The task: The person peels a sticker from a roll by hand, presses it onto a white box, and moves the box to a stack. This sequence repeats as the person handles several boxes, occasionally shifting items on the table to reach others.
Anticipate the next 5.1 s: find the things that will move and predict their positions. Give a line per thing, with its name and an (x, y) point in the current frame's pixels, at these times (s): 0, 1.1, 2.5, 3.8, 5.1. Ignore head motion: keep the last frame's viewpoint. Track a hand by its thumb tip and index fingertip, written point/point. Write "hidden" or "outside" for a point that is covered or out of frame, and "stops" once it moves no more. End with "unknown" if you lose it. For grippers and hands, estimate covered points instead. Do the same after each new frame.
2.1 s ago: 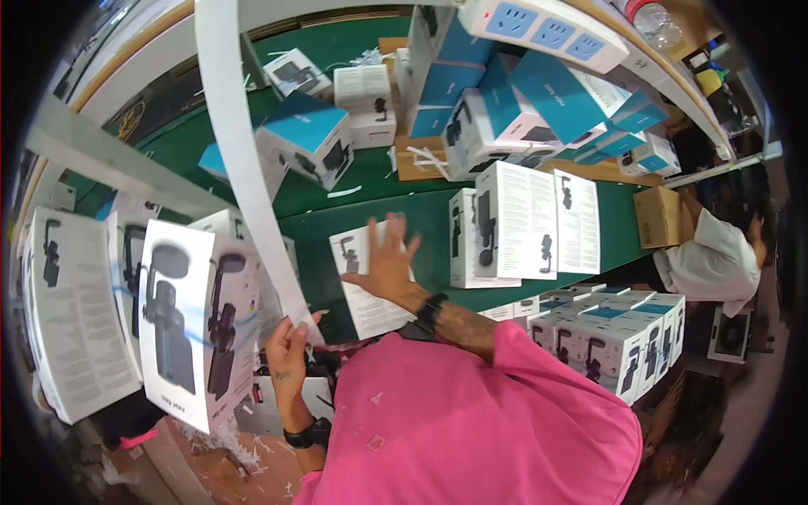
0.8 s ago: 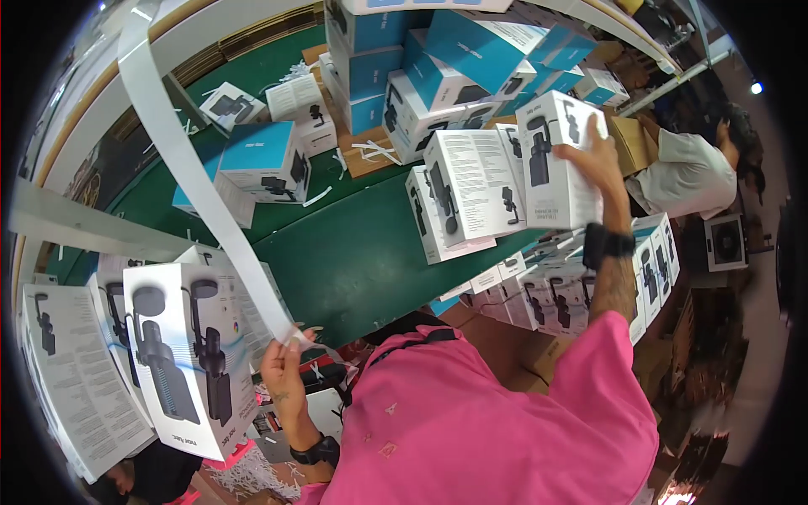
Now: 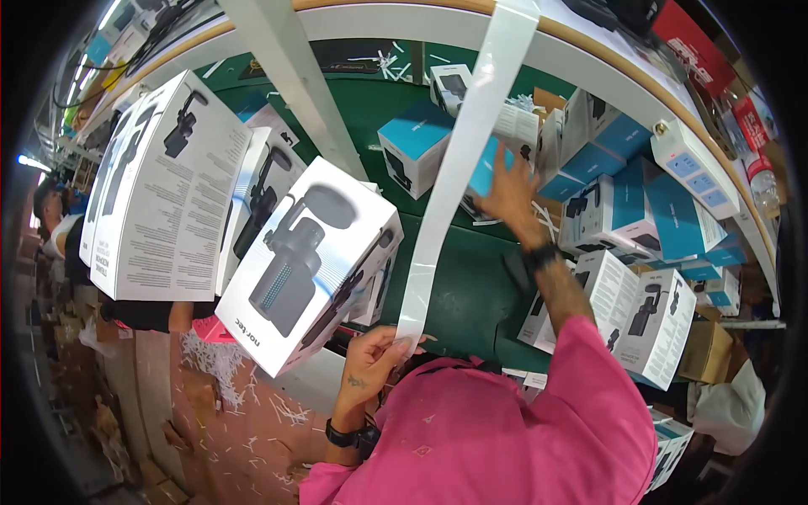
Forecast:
long white sticker strip: (457, 170) (471, 207) (454, 183) (478, 217) (437, 259)
white and teal microphone box: (490, 179) (473, 314) (465, 306) (458, 374) hidden
left hand: (405, 342)/(412, 332) (443, 346)/(451, 332) (412, 321)/(420, 311) (438, 346)/(451, 335) (432, 304)/(432, 294)
right hand: (481, 203)/(504, 146) (463, 339)/(455, 322) (484, 262)/(483, 253) (463, 345)/(461, 327) (460, 266)/(461, 262)

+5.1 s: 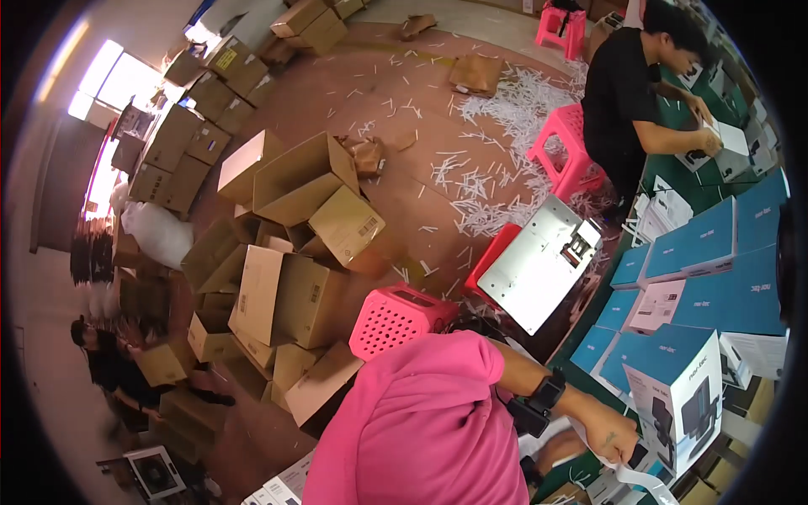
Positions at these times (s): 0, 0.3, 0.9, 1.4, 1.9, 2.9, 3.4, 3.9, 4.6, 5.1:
long white sticker strip: (638, 480) (667, 483) (659, 468) (655, 471) (666, 456) (683, 473) (679, 477) (672, 466) (655, 480) outside
white and teal microphone box: hidden (517, 449) (534, 439) (539, 440) (538, 442) (539, 448) outside outside stops
white and teal microphone box: (667, 492) (667, 492) (667, 492) (667, 492) (667, 492) (667, 492) (667, 492) (644, 488) (592, 458) (620, 501)
left hand: (610, 464)/(612, 460) (604, 456)/(610, 459) (612, 447)/(610, 451) (606, 442)/(605, 446) (604, 436)/(603, 436) (619, 420)/(620, 420) (614, 426)/(615, 427) (603, 426)/(604, 429) (602, 453)/(603, 455) (605, 478)/(606, 481)
right hand: (565, 427)/(567, 427) (563, 462)/(563, 463) (557, 470)/(556, 471) (547, 453)/(565, 466) (554, 426)/(551, 471) (550, 446)/(544, 478) outside (632, 462)/(636, 499) (535, 443)/(564, 457) (601, 500)/outside

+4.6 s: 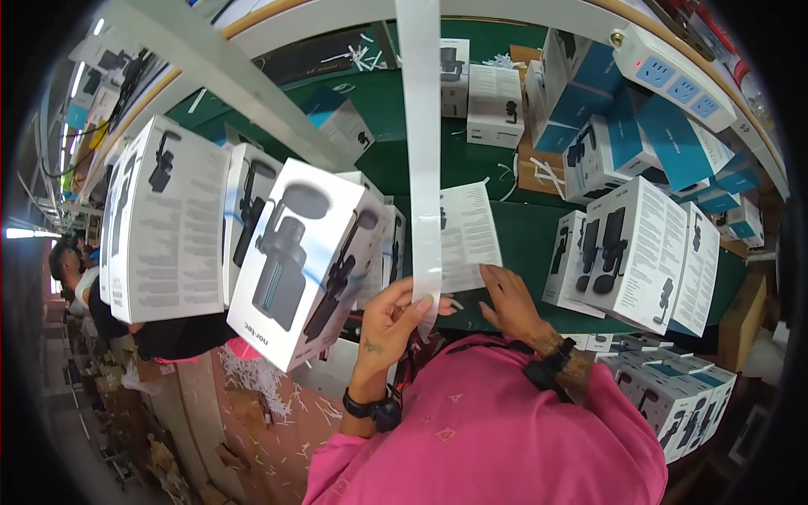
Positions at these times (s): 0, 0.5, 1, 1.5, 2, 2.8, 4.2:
long white sticker strip: (424, 151) (444, 163) (450, 159) (431, 147) (422, 146) (439, 137) (412, 156)
white and teal microphone box: (463, 237) (450, 258) (450, 258) (450, 258) (450, 258) (463, 241) (474, 273)
left hand: (424, 300)/(431, 280) (442, 285)/(453, 259) (443, 309)/(458, 295) (450, 296)/(466, 280) (435, 283)/(450, 257) (420, 279)/(430, 275) (397, 311)/(409, 304)
right hand: (486, 302)/(481, 266) (469, 275)/(458, 248) (476, 299)/(459, 282) (478, 289)/(459, 264) (485, 257)/(467, 238) (482, 185)/(475, 179) (497, 258)/(533, 224)

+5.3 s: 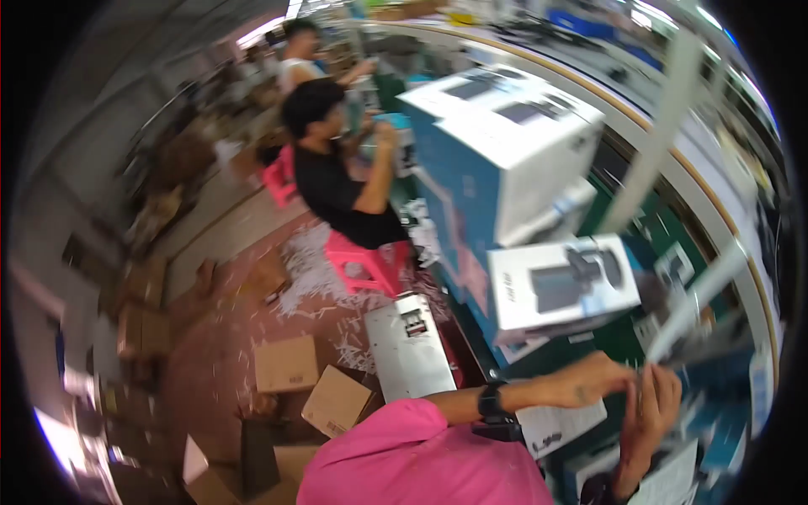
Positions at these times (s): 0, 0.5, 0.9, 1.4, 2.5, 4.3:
long white sticker strip: (697, 297) (696, 277) (698, 309) (646, 319) (637, 315) (600, 249)
white and teal microphone box: (559, 423) (559, 423) (559, 423) (559, 423) (554, 408) (565, 393)
left hand: (620, 386)/(634, 377) (614, 375)/(624, 370) (611, 389)/(629, 386) (570, 376)/(581, 360) (564, 363)/(573, 350) (522, 369)/(528, 364)
right hand: (633, 388)/(647, 366) (648, 371)/(653, 355) (647, 388)/(648, 375) (609, 393)/(610, 388) (595, 390)/(592, 387) (537, 369)/(591, 385)

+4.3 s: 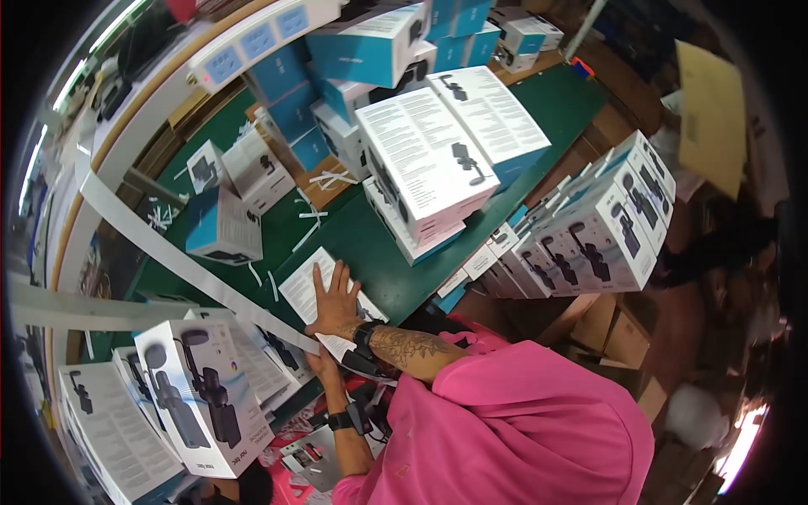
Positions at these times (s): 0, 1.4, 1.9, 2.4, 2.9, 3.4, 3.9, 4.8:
long white sticker strip: (189, 269) (168, 304) (175, 288) (181, 280) (134, 248) (141, 279) (177, 298) (169, 303)
white and teal microphone box: (328, 300) (591, 78) (573, 92) (614, 112) (656, 110) stops
left hand: (320, 338)/(315, 330) (288, 340)/(288, 335) (293, 324)/(294, 320) (307, 319)/(316, 313) (287, 357)/(282, 351) (285, 360)/(284, 356) (289, 349)/(285, 346) (295, 368)/(286, 360)
right hand: (311, 331)/(321, 263) (530, 112)/(553, 73) (533, 140)/(558, 134) (526, 169)/(523, 173) (338, 288)/(344, 256) (345, 235)/(358, 220) (402, 201)/(403, 200) (217, 253)/(209, 210)

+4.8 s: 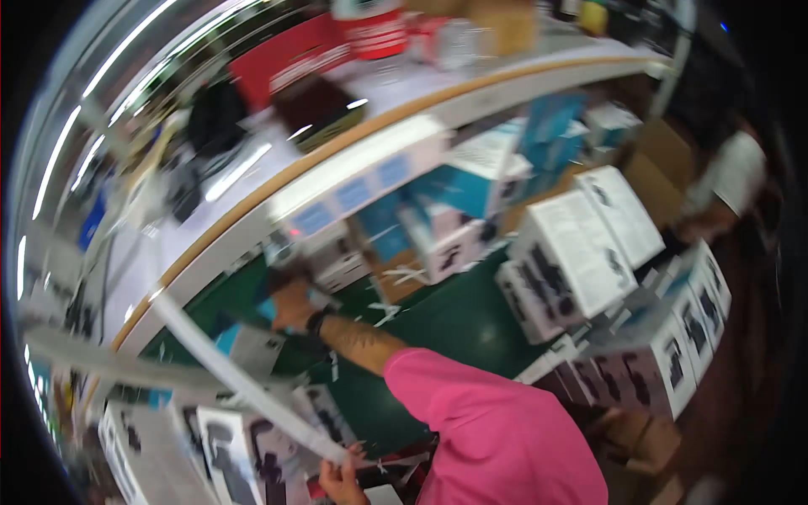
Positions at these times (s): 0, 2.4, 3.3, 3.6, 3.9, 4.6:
long white sticker strip: (234, 376) (267, 386) (221, 348) (211, 339) (252, 337) (284, 350)
white and teal microphone box: (290, 300) (411, 381) (411, 381) (411, 381) (411, 381) (406, 361)
left hand: (346, 457)/(338, 447) (319, 467)/(334, 434) (277, 410)/(270, 388) (284, 414)/(276, 390) (314, 417)/(312, 396) (334, 415)/(328, 397)

